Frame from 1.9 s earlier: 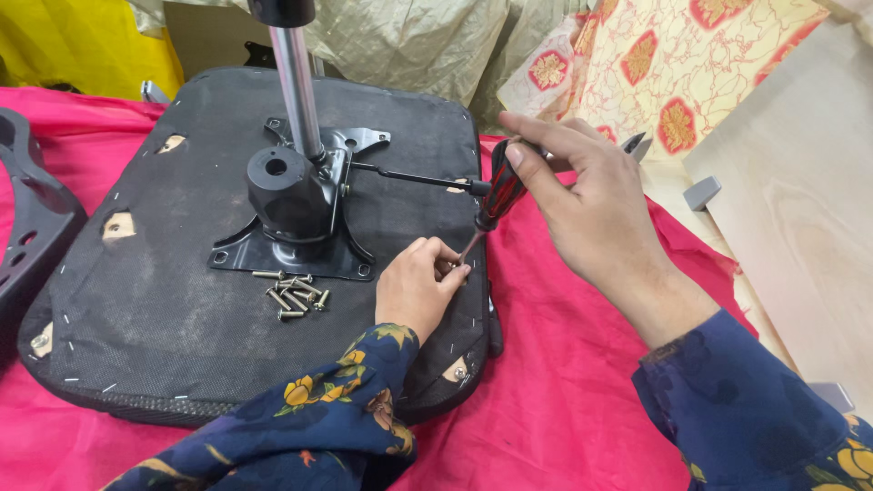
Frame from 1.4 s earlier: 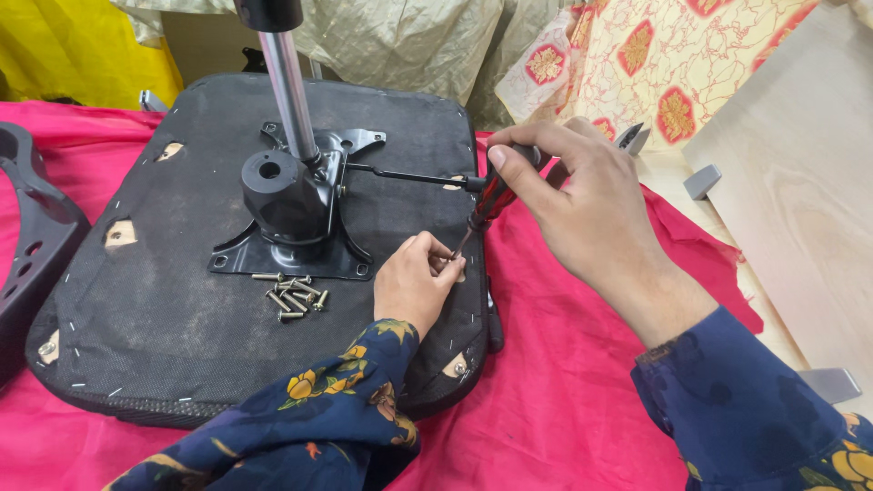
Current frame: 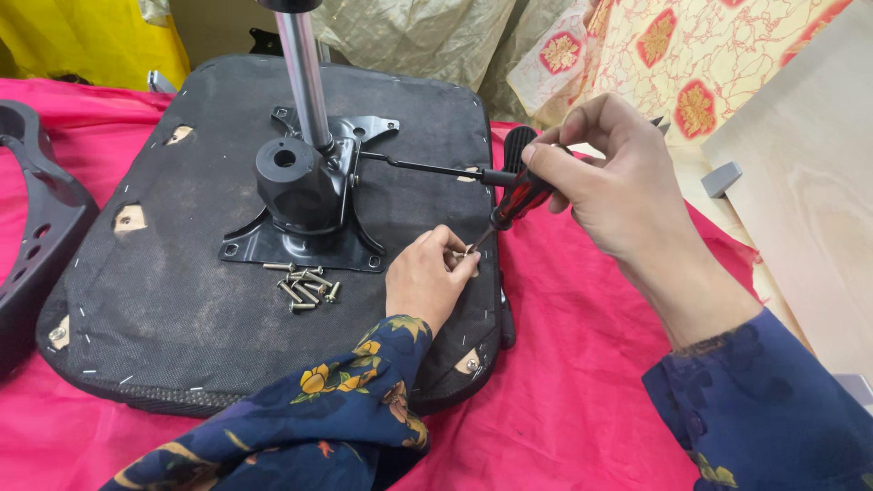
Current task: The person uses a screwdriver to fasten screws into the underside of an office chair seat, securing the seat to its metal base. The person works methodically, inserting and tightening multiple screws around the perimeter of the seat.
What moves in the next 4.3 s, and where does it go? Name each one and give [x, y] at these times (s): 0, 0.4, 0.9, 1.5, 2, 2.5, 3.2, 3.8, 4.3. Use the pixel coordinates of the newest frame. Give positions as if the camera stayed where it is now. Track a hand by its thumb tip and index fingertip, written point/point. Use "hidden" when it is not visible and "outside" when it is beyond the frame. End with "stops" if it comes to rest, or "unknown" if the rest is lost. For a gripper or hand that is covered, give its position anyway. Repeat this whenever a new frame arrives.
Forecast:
red and black screwdriver: [513, 206] [502, 192] [502, 194] [506, 192] [508, 198] [507, 202] stops
right hand: [529, 140]/[555, 138] [538, 138]/[537, 118] [552, 139]/[536, 116] [559, 132]/[539, 109] [544, 124]/[533, 125] [525, 125]/[534, 130] [542, 114]/[532, 128] [540, 133]/[541, 130] [516, 150]/[541, 146]

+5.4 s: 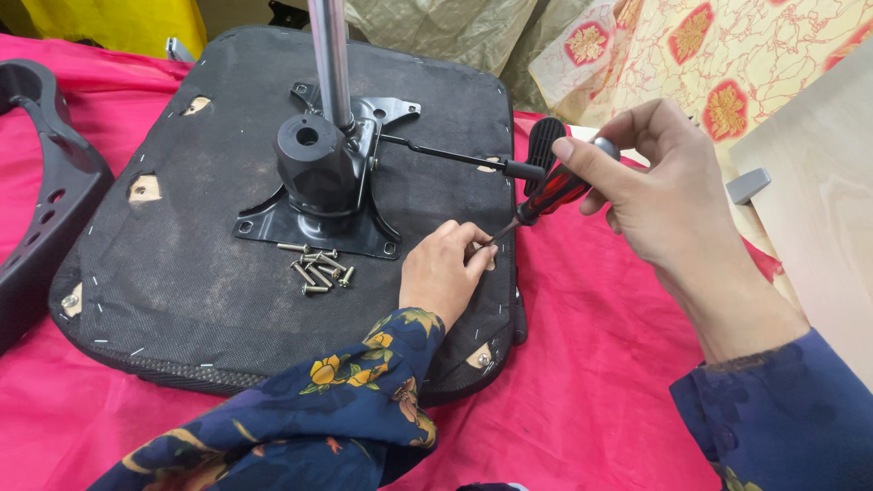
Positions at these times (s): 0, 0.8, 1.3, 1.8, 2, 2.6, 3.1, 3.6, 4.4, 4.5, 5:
right hand: [568, 145]/[601, 141] [600, 131]/[579, 104] [546, 134]/[561, 120] [560, 144]/[587, 134] [589, 138]/[566, 107] [579, 148]/[556, 113] [578, 138]/[566, 119] [577, 141]/[604, 145] [573, 123]/[584, 123] [578, 129]/[579, 108] [578, 154]/[627, 158]

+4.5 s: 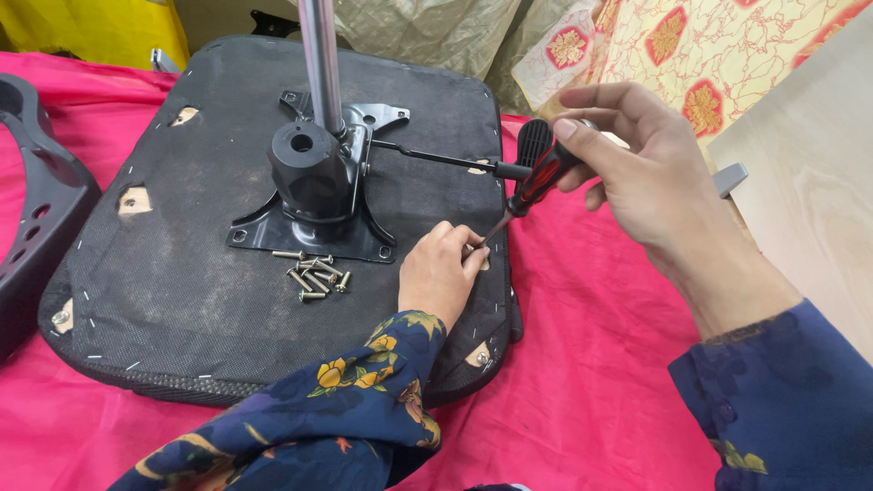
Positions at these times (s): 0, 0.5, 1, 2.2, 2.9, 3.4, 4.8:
red and black screwdriver: [529, 192] [542, 205] [566, 247] [458, 297] [478, 300] [472, 311] [565, 175]
left hand: [486, 249]/[477, 248] [487, 252]/[476, 248] [475, 284]/[472, 268] [360, 288]/[359, 277] [438, 223]/[432, 216] [466, 139]/[462, 132] [452, 172]/[451, 166]
right hand: [567, 127]/[566, 107] [567, 151]/[615, 154] [590, 227]/[604, 225] [454, 327]/[453, 316] [471, 323]/[466, 315] [468, 337]/[461, 327] [558, 182]/[548, 194]

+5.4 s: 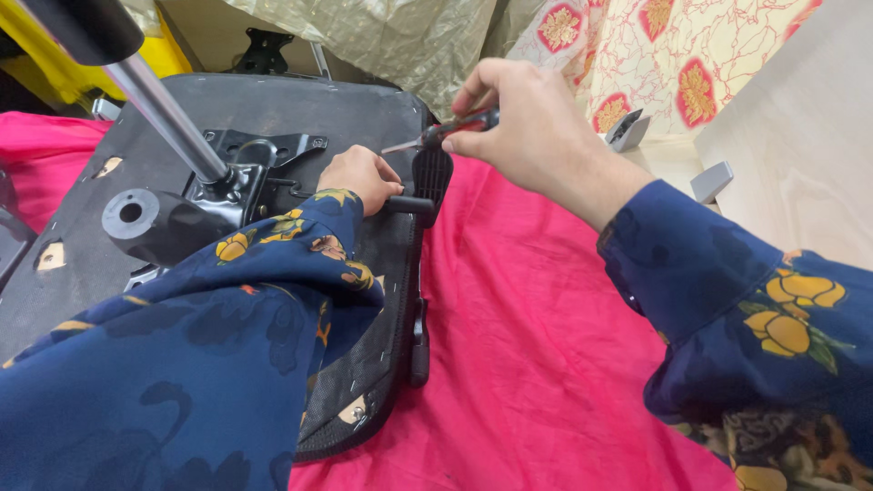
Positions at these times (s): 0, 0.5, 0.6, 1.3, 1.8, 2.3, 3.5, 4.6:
red and black screwdriver: [439, 131] [430, 137] [432, 131] [428, 124] [415, 125] [408, 127] [403, 121] [402, 122]
right hand: [453, 143]/[469, 109] [425, 130]/[442, 81] [428, 119]/[448, 74] [420, 122]/[437, 80] [411, 77]/[407, 41] [396, 72]/[401, 54] [391, 62]/[378, 47] [395, 47]/[373, 13]

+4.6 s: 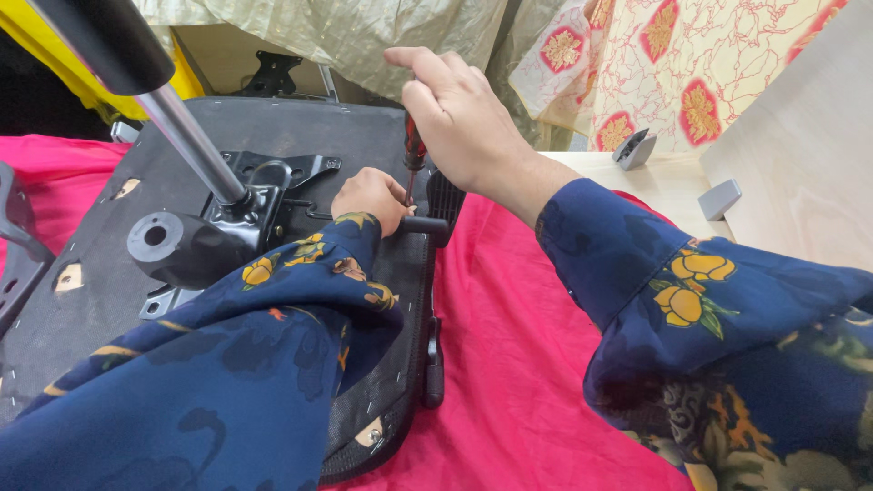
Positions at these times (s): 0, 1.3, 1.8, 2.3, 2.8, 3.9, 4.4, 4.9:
left hand: [409, 215]/[404, 204] [372, 209]/[397, 213] [368, 216]/[406, 211] [368, 217]/[406, 211] [381, 214]/[403, 210] [395, 214]/[402, 208] stops
right hand: [409, 80]/[388, 47] [386, 90]/[378, 72] [375, 89]/[372, 85] [380, 97]/[372, 89] [392, 88]/[381, 71] [420, 84]/[404, 47] [390, 90]/[377, 68] [382, 96]/[371, 78]

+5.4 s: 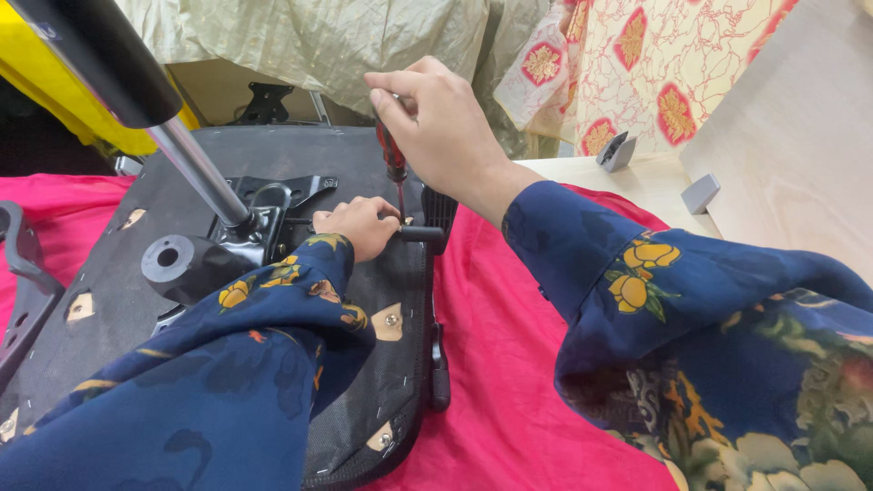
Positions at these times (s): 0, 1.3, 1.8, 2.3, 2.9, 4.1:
red and black screwdriver: [394, 161] [405, 170] [397, 163] [405, 167] [404, 181] [454, 286]
right hand: [382, 98]/[374, 79] [376, 89]/[382, 113] [386, 91]/[366, 74] [382, 94]/[390, 101] [380, 128]/[419, 120] [440, 325]/[430, 301]

